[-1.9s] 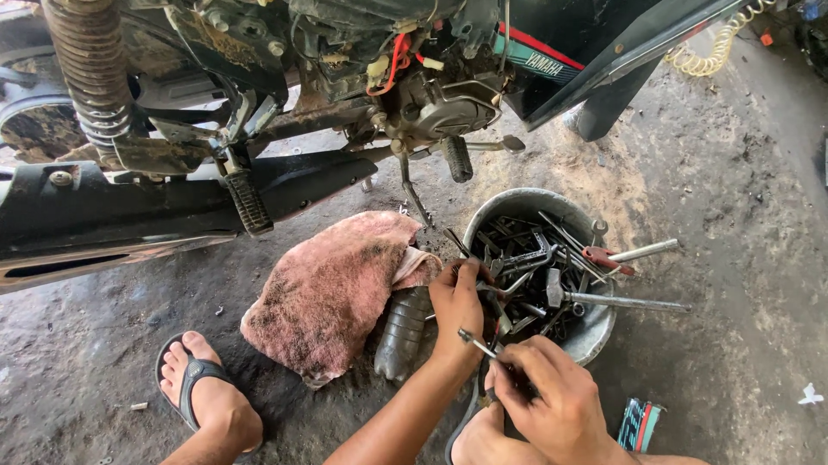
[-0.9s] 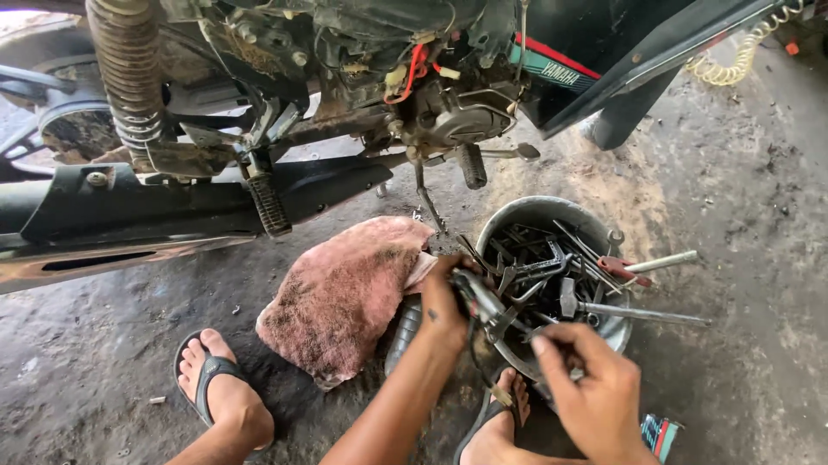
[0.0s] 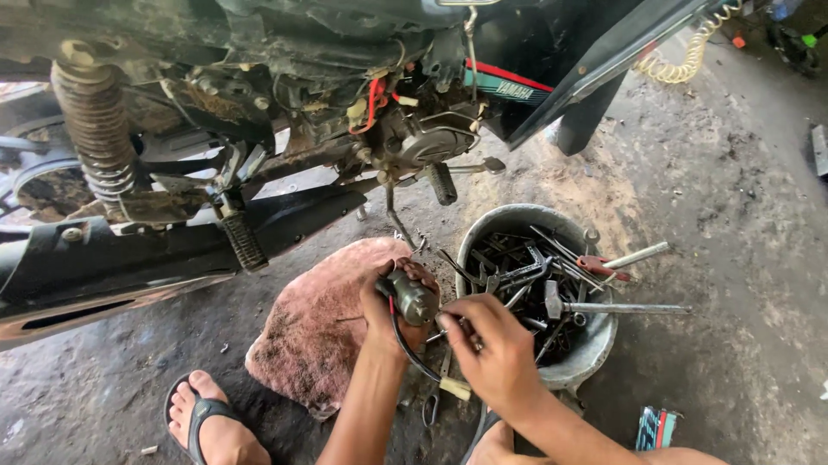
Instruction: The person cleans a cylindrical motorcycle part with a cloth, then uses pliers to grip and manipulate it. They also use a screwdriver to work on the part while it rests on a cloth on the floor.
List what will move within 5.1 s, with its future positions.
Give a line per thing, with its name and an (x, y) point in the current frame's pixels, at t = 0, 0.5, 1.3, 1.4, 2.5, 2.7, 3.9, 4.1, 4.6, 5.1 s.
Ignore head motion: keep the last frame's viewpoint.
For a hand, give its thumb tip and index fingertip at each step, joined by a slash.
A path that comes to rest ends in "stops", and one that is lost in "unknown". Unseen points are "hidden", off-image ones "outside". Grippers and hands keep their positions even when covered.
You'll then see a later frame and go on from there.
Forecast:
cylindrical starter motor with cable: (411, 298) (423, 295) (380, 282) (382, 281) (399, 286) (398, 285) (415, 300) (415, 301) (409, 303) (408, 302)
locking pliers: (490, 284) (490, 284) (490, 284) (519, 303) hidden (618, 334) (479, 375) (475, 375) (465, 378) (460, 375)
left hand: (390, 263)/(398, 266) (393, 261)/(409, 269) (362, 253)/(371, 253) (363, 253)/(374, 252) (376, 252)/(390, 258) (377, 251)/(391, 256) (394, 263)/(407, 271) (392, 264)/(406, 273) (381, 265)/(398, 276) (384, 260)/(400, 272)
right hand: (447, 315)/(454, 305) (454, 307)/(463, 305) (518, 305)/(528, 304) (508, 306)/(513, 309) (600, 405)/(590, 279) (550, 434)/(510, 334) (499, 443)/(436, 401) (502, 448)/(434, 404) (509, 447)/(430, 411) (482, 444)/(450, 414)

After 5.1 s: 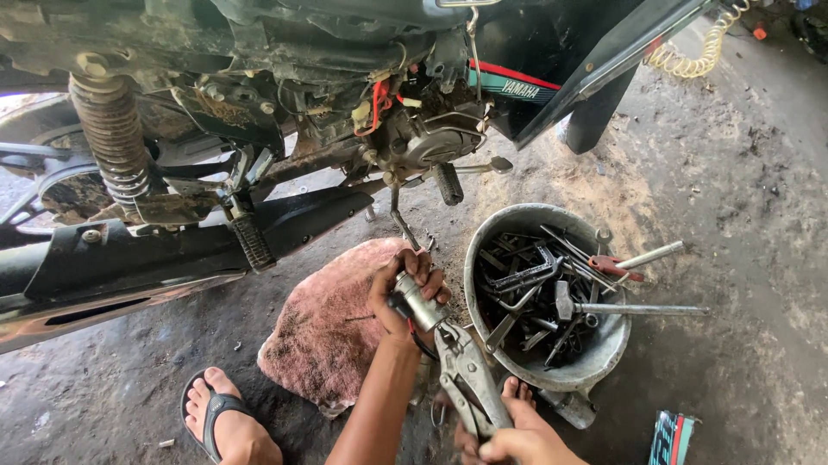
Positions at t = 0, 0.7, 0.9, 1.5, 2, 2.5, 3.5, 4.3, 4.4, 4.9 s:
cylindrical starter motor with cable: (418, 302) (423, 289) (426, 289) (428, 294) (428, 295) (427, 295) (442, 299) (452, 304) stops
locking pliers: (468, 375) (485, 338) (497, 356) (484, 361) (484, 365) (489, 345) (526, 291) stops
left hand: (394, 262)/(409, 273) (396, 257)/(416, 260) (400, 256)/(419, 258) (409, 258)/(421, 261) (409, 260)/(421, 265) (409, 258)/(422, 266) (414, 263)/(430, 267) (417, 272)/(432, 279) stops
right hand: (494, 443)/(462, 413) (515, 375)/(502, 307) (506, 399)/(483, 376) (505, 413)/(448, 379) (506, 417)/(449, 381) (515, 388)/(506, 322) (481, 311)/(478, 312) (486, 321)/(489, 316) stops

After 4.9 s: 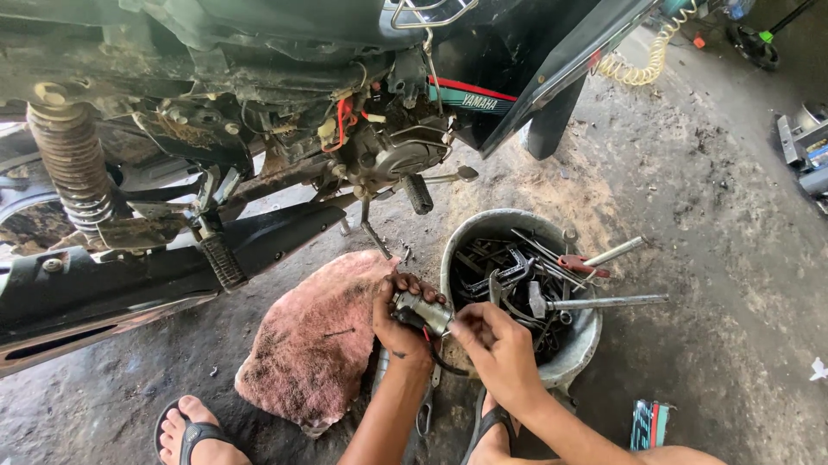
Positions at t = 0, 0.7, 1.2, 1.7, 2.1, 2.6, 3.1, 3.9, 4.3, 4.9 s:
cylindrical starter motor with cable: (424, 314) (425, 316) (426, 315) (428, 315) (403, 307) (410, 310) (457, 329) (463, 330) (460, 329) (433, 313)
long thin bolt: hidden hidden hidden hidden (469, 331) (458, 358) (445, 363) (438, 364) (437, 370) hidden
left hand: (387, 286)/(403, 291) (388, 288)/(404, 293) (390, 288)/(406, 293) (390, 288)/(406, 293) (369, 284)/(383, 287) (376, 282)/(389, 290) (426, 290)/(439, 297) (435, 293)/(447, 301) (431, 290)/(445, 300) (396, 276)/(420, 281)
right hand: (455, 328)/(462, 322) (456, 328)/(459, 322) (457, 328)/(462, 317) (456, 330)/(462, 317) (474, 339)/(480, 329) (471, 367)/(481, 357) (469, 376)/(474, 372) (464, 374)/(465, 365) (466, 374)/(465, 360) (505, 296)/(507, 292)

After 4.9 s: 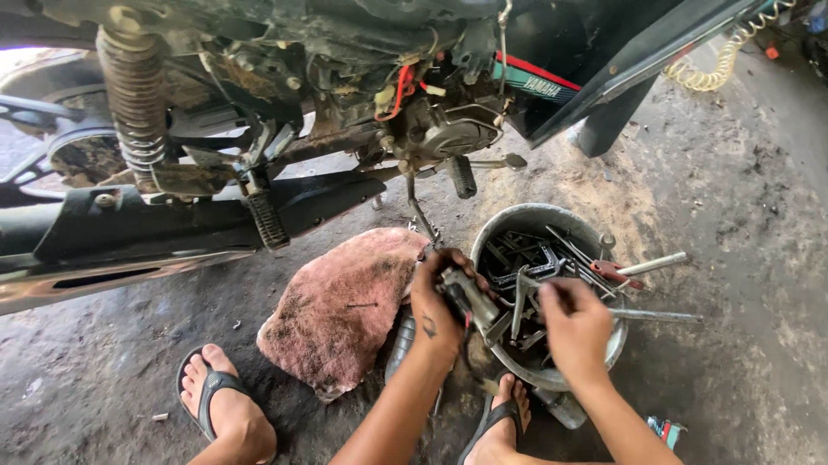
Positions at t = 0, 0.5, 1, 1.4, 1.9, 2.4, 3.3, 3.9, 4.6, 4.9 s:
cylindrical starter motor with cable: (468, 297) (458, 296) (484, 311) (498, 316) (498, 315) (486, 320) (491, 321) (495, 321) (491, 320) (477, 321)
left hand: (435, 255)/(459, 263) (433, 248)/(446, 262) (452, 255)/(468, 285) (465, 264)/(512, 274) (463, 258)/(503, 272) (447, 262)/(482, 284) (450, 261)/(496, 281) (451, 264)/(494, 284) (450, 260)/(487, 283) (453, 258)/(482, 288)
right hand: (543, 291)/(544, 287) (496, 292)/(490, 286) (482, 334)/(495, 295) (489, 348)/(523, 304) (495, 345)/(524, 307) (492, 359)/(520, 315) (489, 356)/(528, 324) (496, 356)/(523, 332) (495, 361)/(516, 333) (486, 369)/(490, 347)

